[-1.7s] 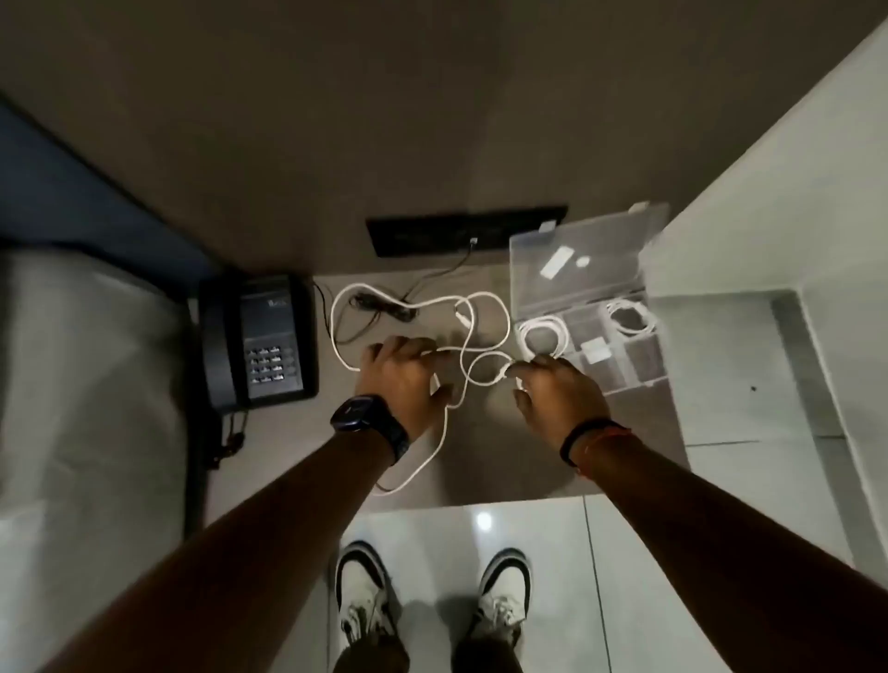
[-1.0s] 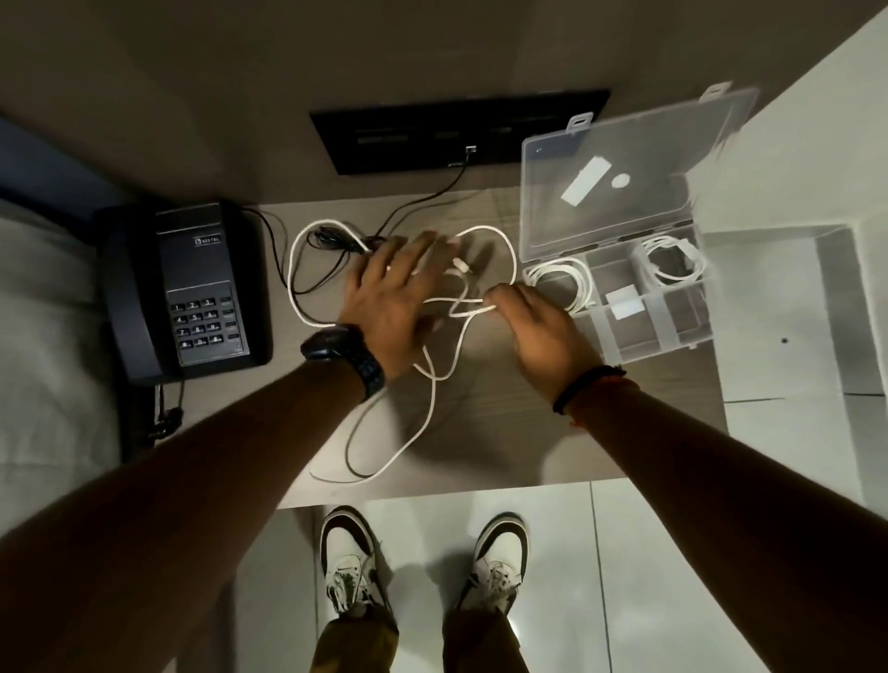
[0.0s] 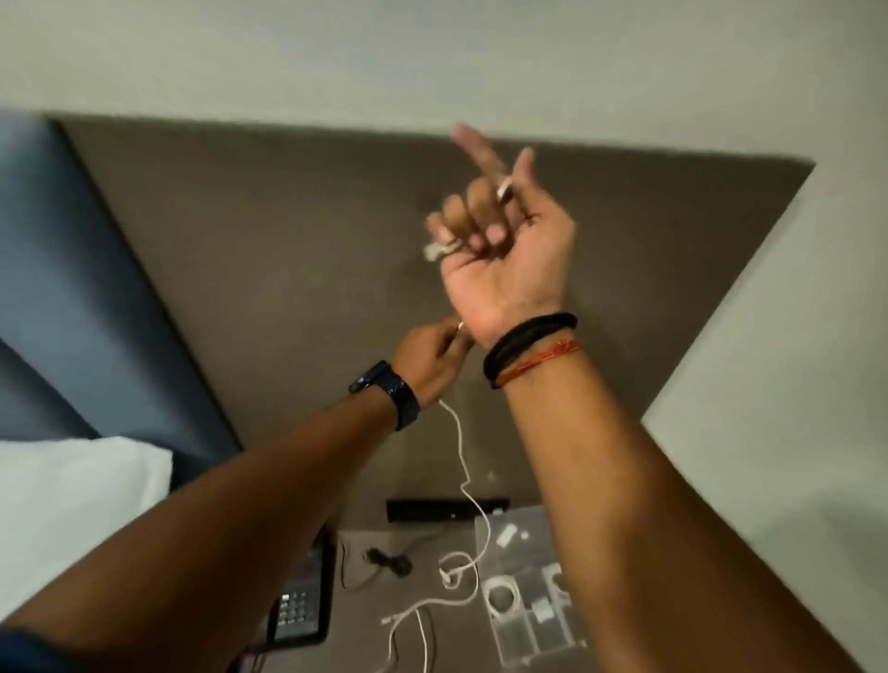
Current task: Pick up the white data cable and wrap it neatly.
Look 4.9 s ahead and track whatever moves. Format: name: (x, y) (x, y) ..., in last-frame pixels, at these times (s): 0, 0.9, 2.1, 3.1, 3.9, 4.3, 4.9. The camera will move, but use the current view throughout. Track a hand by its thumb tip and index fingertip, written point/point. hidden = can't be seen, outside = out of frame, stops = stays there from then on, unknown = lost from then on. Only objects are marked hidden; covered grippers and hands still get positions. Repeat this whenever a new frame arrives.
white data cable: (458, 423) outside outside hidden hidden hidden hidden
left hand: (467, 331)/(466, 349) outside/(378, 52) outside outside outside outside unknown

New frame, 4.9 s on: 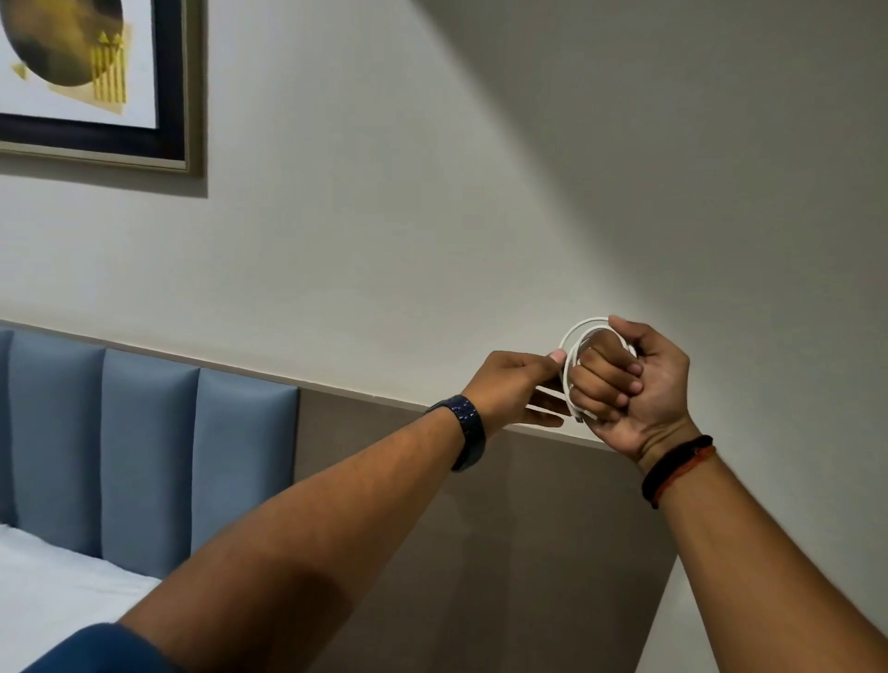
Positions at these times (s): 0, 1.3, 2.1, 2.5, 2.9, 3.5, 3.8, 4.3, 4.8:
white data cable: (590, 354) (586, 360) (570, 376) (573, 376) (570, 371) (572, 386) (563, 387) (548, 383) (551, 371)
left hand: (563, 352)/(576, 380) (570, 372)/(570, 365) (540, 365)/(544, 360) (559, 380)/(543, 349) (555, 379)/(549, 325) (548, 383)/(551, 375) (514, 356)/(515, 359) (524, 384)/(526, 393) (519, 357)/(538, 367)
right hand: (606, 323)/(635, 370) (593, 339)/(623, 382) (580, 341)/(575, 380) (589, 340)/(578, 377) (583, 339)/(573, 368) (583, 354)/(571, 394) (586, 356)/(581, 399) (567, 343)/(562, 383) (576, 335)/(562, 370)

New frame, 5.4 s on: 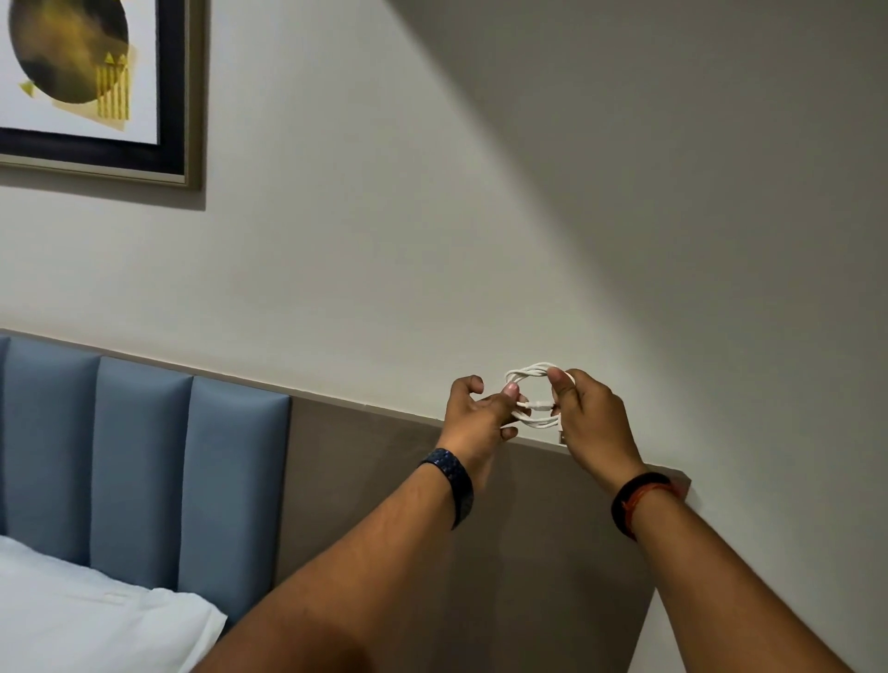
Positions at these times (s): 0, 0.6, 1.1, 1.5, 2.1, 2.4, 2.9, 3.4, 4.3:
white data cable: (537, 395) (558, 408) (535, 390) (542, 393) (530, 390) (543, 392) (537, 401) (530, 414) (524, 406)
left hand: (513, 385)/(489, 387) (517, 420)/(506, 420) (499, 387)/(494, 385) (534, 394)/(518, 396) (510, 381)/(515, 384) (522, 383)/(527, 386) (519, 384)/(508, 378) (512, 392)/(508, 388) (508, 398)/(509, 397)
right hand: (552, 366)/(555, 403) (578, 380)/(581, 418) (558, 359)/(553, 400) (553, 364)/(551, 403) (564, 399)/(556, 388) (570, 395)/(559, 385) (548, 394)/(547, 400) (537, 424)/(538, 415) (560, 420)/(554, 416)

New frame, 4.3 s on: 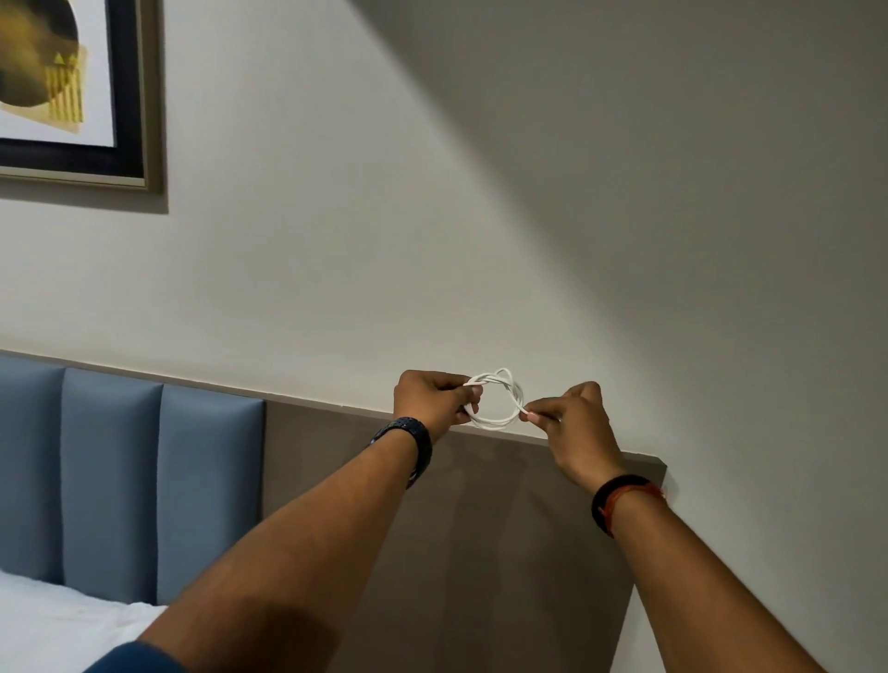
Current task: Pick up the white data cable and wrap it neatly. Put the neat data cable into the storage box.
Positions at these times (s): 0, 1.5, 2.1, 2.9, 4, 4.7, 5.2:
white data cable: (494, 400) (538, 425) (531, 509) outside outside outside outside
left hand: (478, 392)/(479, 391) (519, 411)/(508, 409) (511, 503)/(503, 495) outside outside outside outside
right hand: (530, 412)/(524, 408) (542, 427)/(547, 424) (534, 516)/(534, 513) outside outside outside outside

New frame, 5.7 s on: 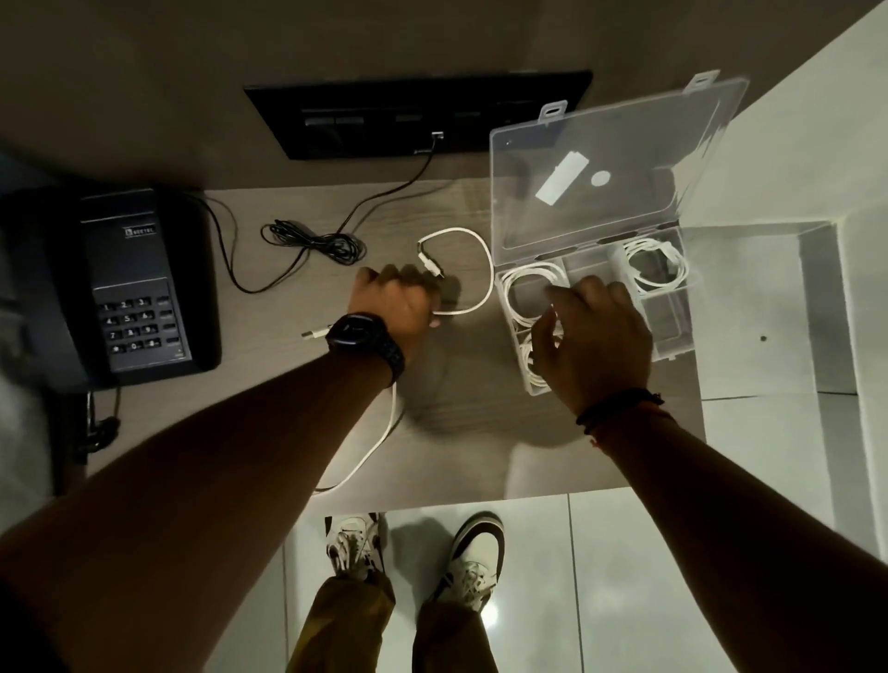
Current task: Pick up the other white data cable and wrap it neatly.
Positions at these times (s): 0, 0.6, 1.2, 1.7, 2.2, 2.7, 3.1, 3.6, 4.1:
white data cable: (423, 316) (199, 180) hidden hidden hidden hidden hidden hidden hidden
left hand: (436, 306)/(431, 294) (353, 131)/(344, 125) unknown
right hand: (555, 314)/(553, 301) (415, 177)/(451, 255) unknown

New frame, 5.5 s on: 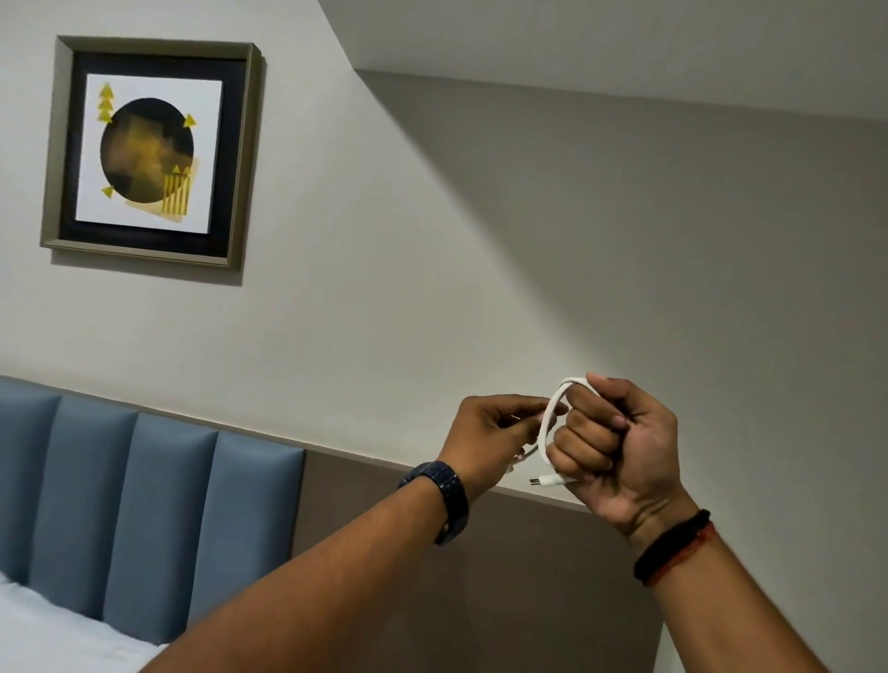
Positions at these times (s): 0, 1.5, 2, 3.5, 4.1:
white data cable: (558, 427) (557, 427) (556, 429) (533, 428) (549, 432)
left hand: (547, 414)/(562, 406) (539, 406)/(550, 417) (564, 444)/(534, 405) (509, 402)/(518, 397) (557, 423)/(550, 405)
right hand: (583, 377)/(614, 422) (576, 396)/(564, 443) (572, 406)/(564, 431) (561, 386)/(552, 433) (578, 395)/(552, 409)

